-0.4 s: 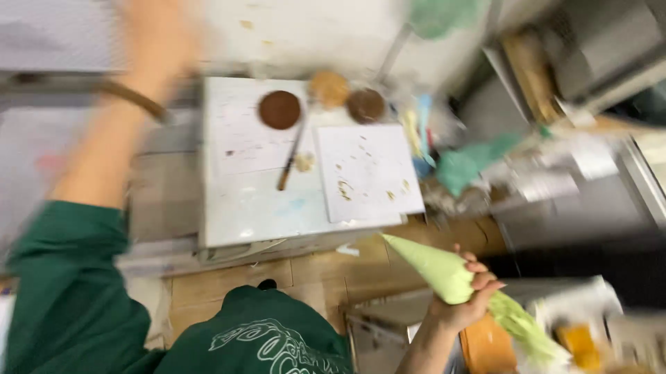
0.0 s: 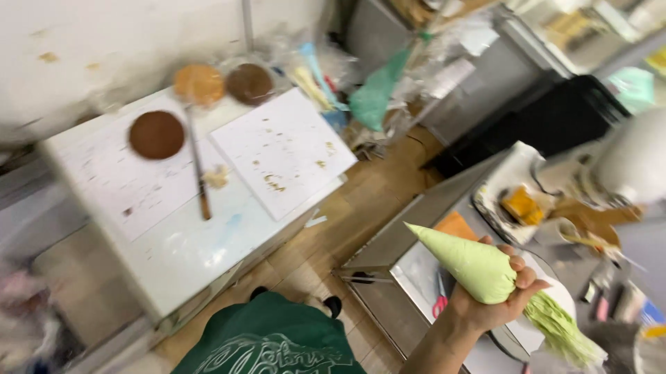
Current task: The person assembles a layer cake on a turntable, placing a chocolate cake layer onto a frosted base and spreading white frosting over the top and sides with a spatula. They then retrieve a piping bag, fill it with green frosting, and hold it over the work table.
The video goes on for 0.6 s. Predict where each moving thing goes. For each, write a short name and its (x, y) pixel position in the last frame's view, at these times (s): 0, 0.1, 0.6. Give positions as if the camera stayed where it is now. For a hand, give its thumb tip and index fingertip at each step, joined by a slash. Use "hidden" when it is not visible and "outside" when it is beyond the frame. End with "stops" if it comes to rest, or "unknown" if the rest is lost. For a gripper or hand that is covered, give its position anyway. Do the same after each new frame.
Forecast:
piping bag of green frosting: (483, 272) (517, 291) (529, 339)
right hand: (547, 288)/(511, 288) (581, 320)/(547, 310) (580, 339)/(566, 332)

